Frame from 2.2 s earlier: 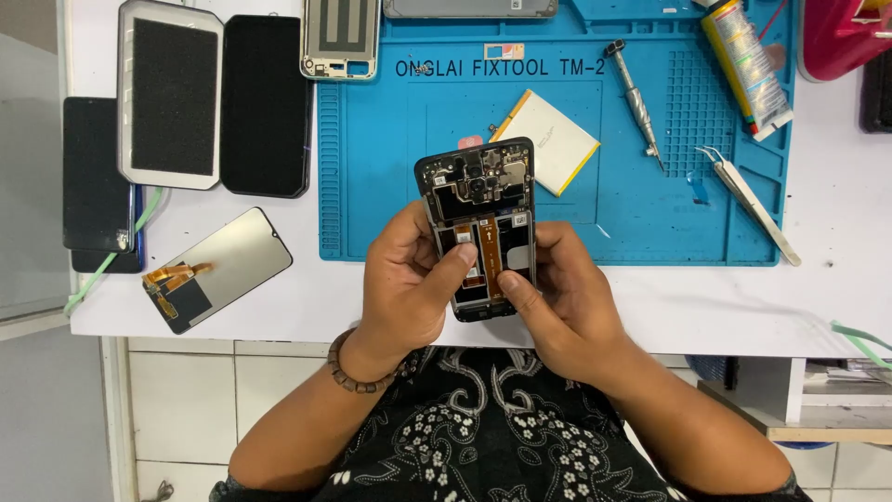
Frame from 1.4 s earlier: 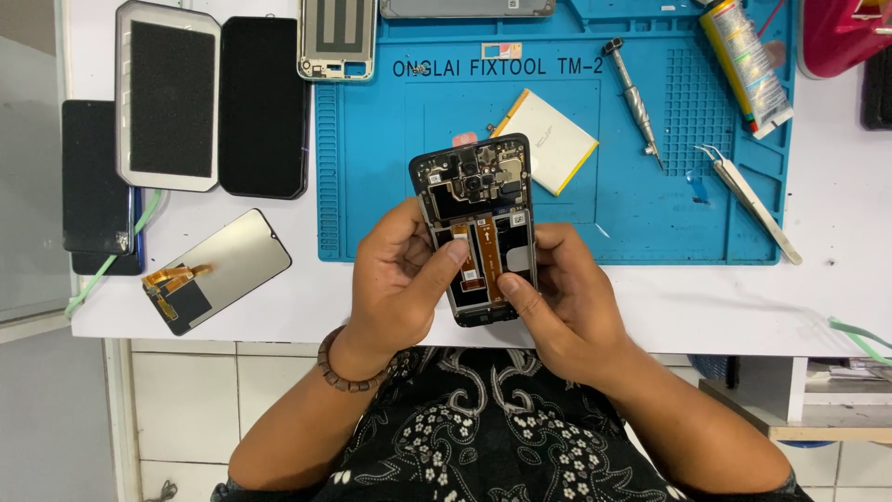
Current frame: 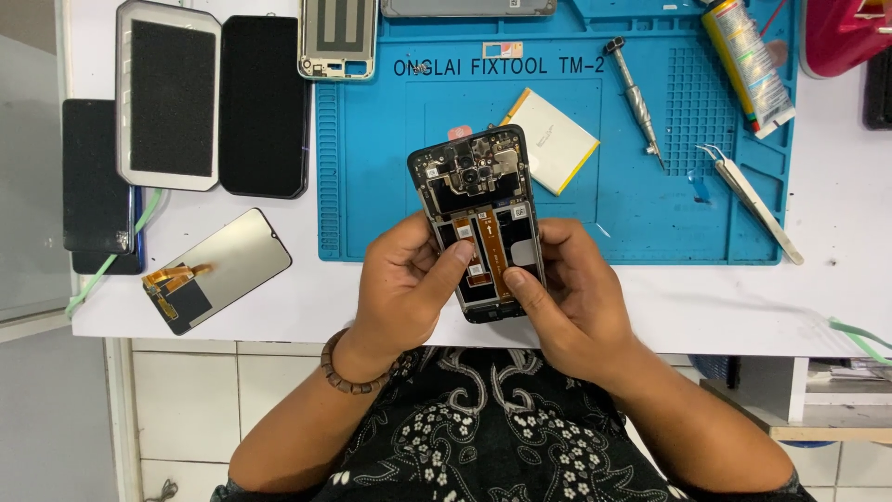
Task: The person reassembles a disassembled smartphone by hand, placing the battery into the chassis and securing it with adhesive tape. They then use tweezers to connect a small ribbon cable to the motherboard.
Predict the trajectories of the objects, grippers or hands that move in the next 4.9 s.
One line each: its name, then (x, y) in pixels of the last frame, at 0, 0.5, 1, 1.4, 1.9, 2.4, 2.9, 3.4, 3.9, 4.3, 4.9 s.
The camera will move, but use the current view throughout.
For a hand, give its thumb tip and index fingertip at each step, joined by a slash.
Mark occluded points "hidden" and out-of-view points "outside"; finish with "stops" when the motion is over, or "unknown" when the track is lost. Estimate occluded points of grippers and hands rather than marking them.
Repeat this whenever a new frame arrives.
left hand: (489, 253)/(491, 216) (488, 263)/(490, 226) (488, 267)/(492, 234) (494, 264)/(493, 234) (488, 256)/(488, 226) (483, 261)/(493, 250) (471, 255)/(478, 254) (480, 251)/(484, 236) (477, 246)/(479, 238) (476, 246)/(480, 231) (473, 239)/(481, 226)
right hand: (513, 267)/(508, 244) (515, 265)/(510, 242) (515, 262)/(511, 239) (513, 265)/(507, 245) (506, 275)/(500, 245) (508, 257)/(517, 235) (499, 264)/(506, 244) stops

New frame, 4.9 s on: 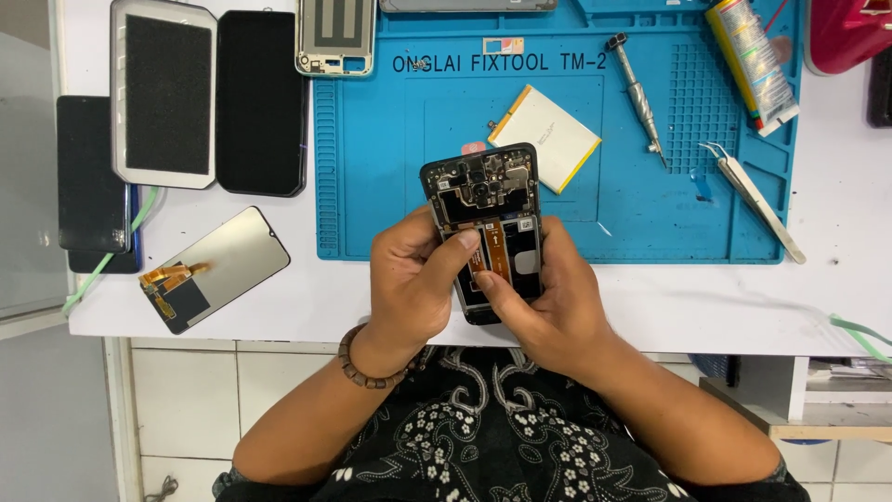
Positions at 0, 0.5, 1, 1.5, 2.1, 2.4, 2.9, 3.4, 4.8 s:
open black smartphone chassis with orange ribbon cables: (486, 230) (494, 252) (477, 239) (479, 241) (475, 238) (474, 239) stops
left hand: (475, 235)/(483, 222) (484, 285)/(479, 183) (472, 292)/(433, 166) (476, 293)/(434, 158) (472, 298)/(427, 160) (476, 300)/(428, 160) (477, 303)/(433, 162) (482, 307)/(438, 169) (477, 312)/(438, 166)
right hand: (498, 264)/(502, 239) (508, 295)/(509, 236) (473, 330)/(489, 247) (479, 320)/(481, 250) (482, 324)/(478, 252) (480, 320)/(477, 256) (498, 337)/(484, 255) (494, 326)/(482, 260) (492, 334)/(481, 261)

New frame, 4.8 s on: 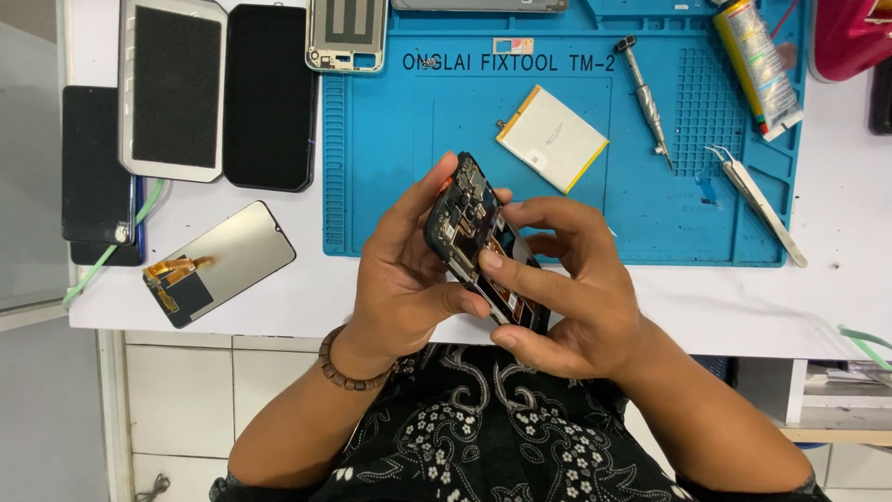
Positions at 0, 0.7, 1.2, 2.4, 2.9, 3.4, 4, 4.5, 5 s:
open black smartphone chassis with orange ribbon cables: (485, 245) (535, 129) (532, 128) (508, 118) (484, 132) (488, 130) (494, 136) (514, 137) (516, 141)
left hand: (486, 311)/(449, 165) (547, 224)/(505, 10) (531, 201)/(508, 34) (498, 135)/(475, 52) (471, 132)/(459, 53) (473, 129)/(469, 49) (480, 135)/(483, 67) (502, 133)/(514, 99) (507, 133)/(518, 76)
right hand: (500, 334)/(490, 260) (548, 246)/(558, 153) (546, 222)/(551, 153) (494, 210)/(522, 142) outside unknown

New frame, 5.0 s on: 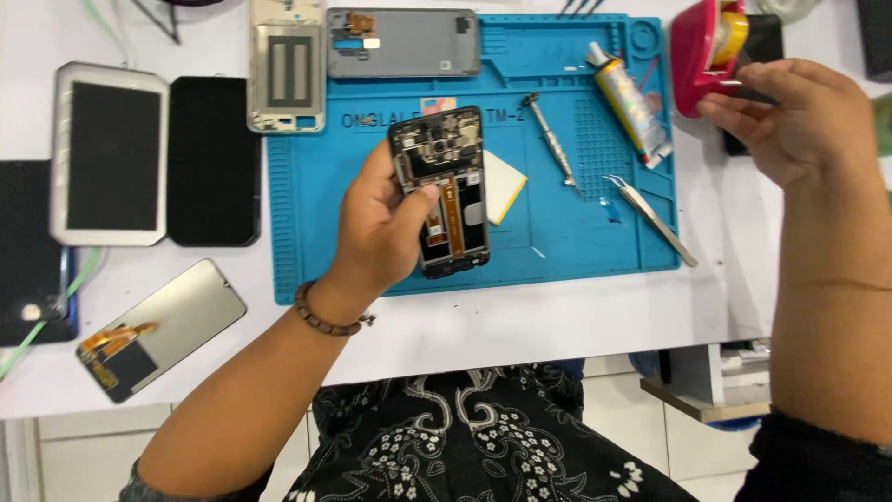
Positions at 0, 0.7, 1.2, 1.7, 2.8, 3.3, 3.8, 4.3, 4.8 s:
open black smartphone chassis with orange ribbon cables: (442, 190) (443, 195) (448, 199) (451, 200) (456, 229) (443, 212) (441, 183) (445, 177) (455, 179)
small piece of clear adhesive tape: hidden hidden hidden (730, 91) (514, 173) (501, 168) (515, 163) (452, 175) (447, 181)
left hand: (433, 184)/(438, 137) (432, 193)/(438, 172) (438, 192)/(445, 154) (437, 186)/(452, 170) (442, 214)/(460, 171) (428, 191)/(463, 157) (430, 176)/(440, 138) (424, 191)/(441, 125) (438, 198)/(454, 133)
right hand: (746, 64)/(761, 77) (744, 74)/(719, 110) (731, 80)/(712, 110) (728, 94)/(723, 112) (503, 175)/(525, 169) (516, 169)/(513, 173) (536, 167)/(530, 170) (466, 173)/(463, 179) (462, 176)/(461, 185)

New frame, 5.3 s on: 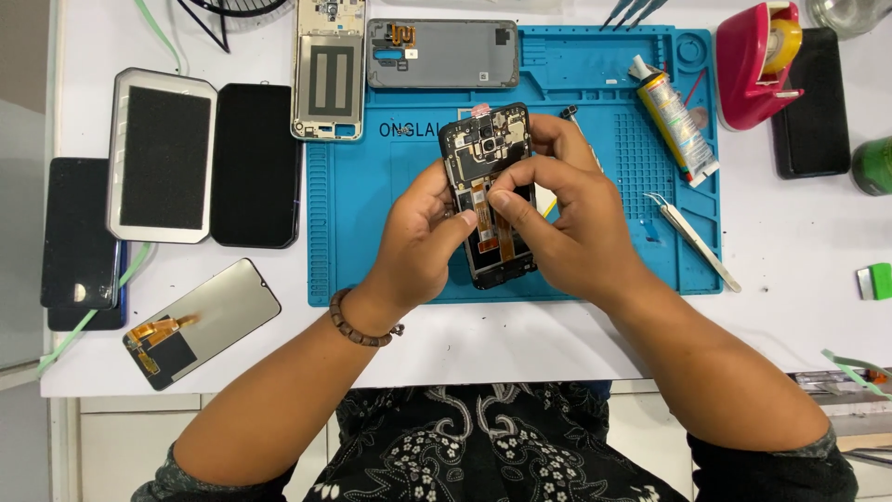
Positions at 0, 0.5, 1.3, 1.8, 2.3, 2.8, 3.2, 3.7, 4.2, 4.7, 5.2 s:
left hand: (474, 213)/(492, 162) (475, 206)/(495, 157) (476, 203)/(496, 161) (470, 212)/(491, 157) (476, 204)/(496, 160) (476, 196)/(495, 159) (475, 197)/(497, 166) (476, 199)/(496, 186) (476, 202)/(491, 201) (473, 204)/(486, 211) (471, 202)/(494, 184)
right hand: (495, 192)/(494, 199) (493, 196)/(493, 201) (492, 193)/(490, 200) (492, 195)/(489, 200) (490, 193)/(493, 198) (489, 192)/(492, 197) (492, 190)/(497, 197) (496, 191)/(499, 196) (495, 193)/(501, 199) (490, 193)/(508, 206) (502, 189)/(518, 179)

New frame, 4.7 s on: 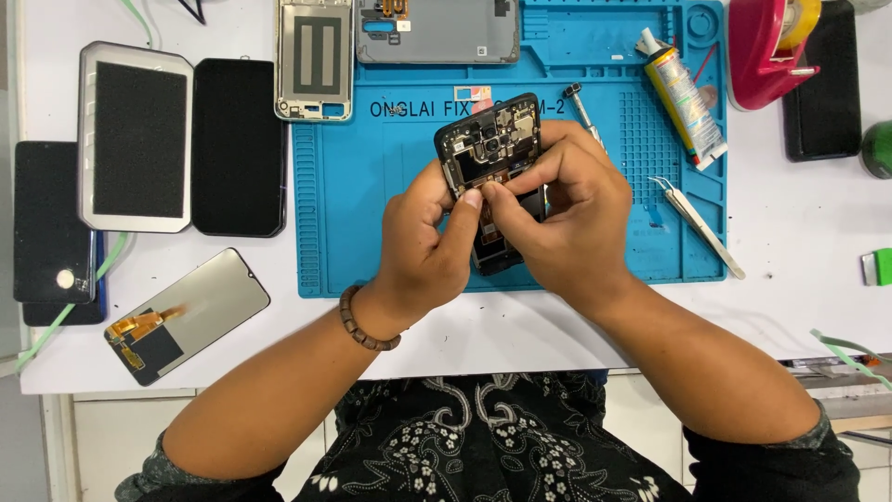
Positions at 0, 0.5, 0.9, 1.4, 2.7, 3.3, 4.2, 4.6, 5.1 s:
open black smartphone chassis with orange ribbon cables: (495, 180) (488, 182) (474, 143) (487, 152) (485, 160) (486, 160) (484, 173) (493, 151) (389, 87)
left hand: (472, 190)/(486, 197) (470, 188)/(493, 169) (455, 169)/(460, 103) (479, 188)/(434, 73) (476, 210)/(437, 87) (477, 211)/(437, 82) (483, 237)/(435, 92) (485, 202)/(437, 61) (373, 114)/(288, 37)
right hand: (489, 179)/(509, 192) (503, 174)/(520, 164) (466, 223)/(479, 144) (491, 229)/(488, 162) (491, 244)/(488, 177) (491, 243)/(488, 177) (493, 256)/(491, 190) (491, 236)/(508, 157) (539, 158)/(554, 91)

